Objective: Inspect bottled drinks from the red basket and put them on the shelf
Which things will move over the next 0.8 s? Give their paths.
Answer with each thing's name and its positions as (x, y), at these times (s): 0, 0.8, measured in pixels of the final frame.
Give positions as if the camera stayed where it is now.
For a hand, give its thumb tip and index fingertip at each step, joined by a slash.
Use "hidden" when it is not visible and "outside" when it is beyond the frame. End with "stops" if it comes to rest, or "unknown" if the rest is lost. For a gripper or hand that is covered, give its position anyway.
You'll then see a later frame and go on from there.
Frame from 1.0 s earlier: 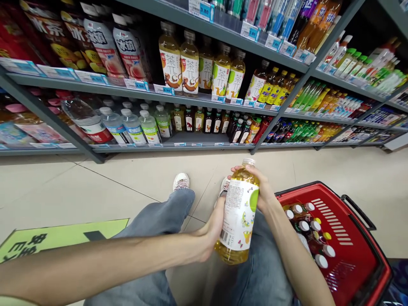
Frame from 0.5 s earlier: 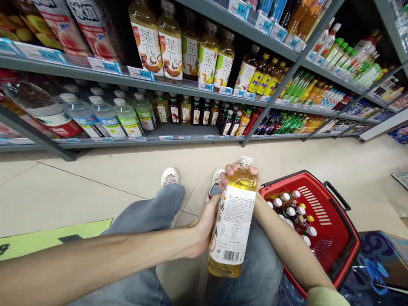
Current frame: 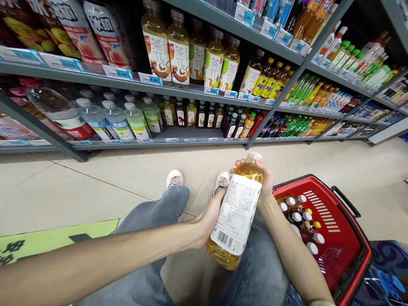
right hand: (255, 160)/(243, 162) (285, 199)/(245, 183)

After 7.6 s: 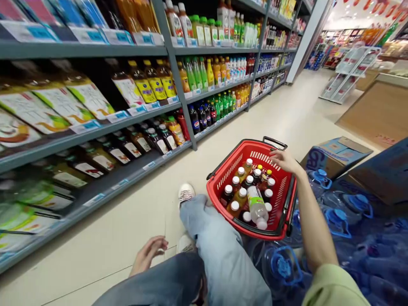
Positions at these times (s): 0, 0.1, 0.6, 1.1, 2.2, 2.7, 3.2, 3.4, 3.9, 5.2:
yellow tea bottle with leafy floral label: (267, 186) (267, 186) (267, 186) (262, 183) (259, 183) (252, 189) (147, 216) (31, 259) (103, 229) (126, 221)
left hand: (167, 232)/(168, 236) (163, 228)/(166, 231) (149, 192)/(153, 193) (191, 206)/(197, 205) (191, 213)/(200, 206) (166, 237)/(177, 215) (159, 250)/(157, 188) (147, 243)/(147, 202) (129, 226)/(172, 217) (151, 210)/(170, 219)
right hand: (271, 158)/(268, 155) (273, 161)/(269, 159) (264, 170)/(266, 168) (261, 175)/(264, 173) (263, 181)/(266, 181) (262, 176)/(266, 177) (206, 162)/(211, 160) (115, 168)/(136, 165) (144, 165)/(149, 166) (163, 165)/(163, 172)

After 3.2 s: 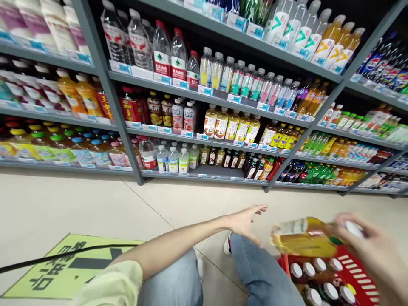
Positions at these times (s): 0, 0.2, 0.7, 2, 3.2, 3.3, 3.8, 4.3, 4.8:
yellow tea bottle with leafy floral label: (307, 237) (270, 211) (277, 222) (268, 221) (269, 221) (268, 221) (268, 221) (267, 221) (266, 228)
left hand: (264, 257)/(272, 208) (255, 241)/(259, 211) (256, 219)/(270, 239) (256, 218)/(264, 239) (257, 217)/(263, 238) (257, 217)/(263, 239) (256, 217)/(262, 238) (256, 217)/(263, 238) (251, 215)/(254, 235)
right hand: (330, 227)/(332, 228) (279, 184)/(282, 188) (287, 192)/(281, 192) (282, 196)/(278, 200) stops

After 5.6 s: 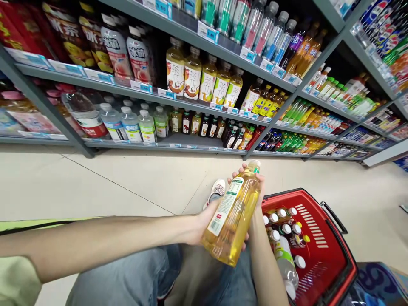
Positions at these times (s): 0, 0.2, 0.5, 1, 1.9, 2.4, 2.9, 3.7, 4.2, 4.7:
yellow tea bottle with leafy floral label: (233, 215) (223, 213) (221, 220) (216, 218) (214, 220) (214, 220) (214, 220) (213, 221) (211, 220) (215, 219)
right hand: (254, 173)/(246, 167) (238, 174)/(236, 175) (240, 174)/(235, 173) (232, 177)/(230, 177) (231, 178)/(229, 177) (231, 178)/(229, 177) (231, 178)/(229, 178) (231, 178)/(229, 178) (226, 176)/(227, 177) (240, 172)/(236, 169)

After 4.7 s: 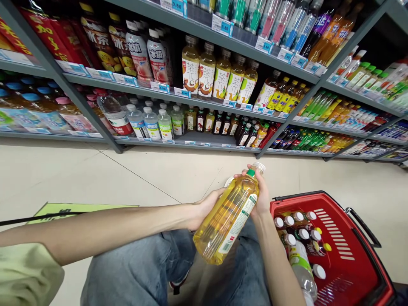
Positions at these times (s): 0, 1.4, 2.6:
left hand: (233, 187)/(240, 212) (234, 191)/(242, 217) (234, 186)/(246, 206)
right hand: (255, 169)/(250, 167) (243, 173)/(241, 175) (244, 172)/(242, 174)

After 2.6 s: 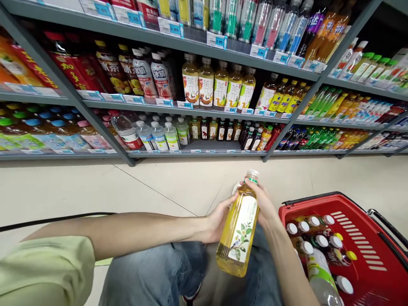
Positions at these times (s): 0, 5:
yellow tea bottle with leafy floral label: (239, 227) (239, 133)
right hand: (248, 177)/(246, 179) (347, 192)/(343, 188)

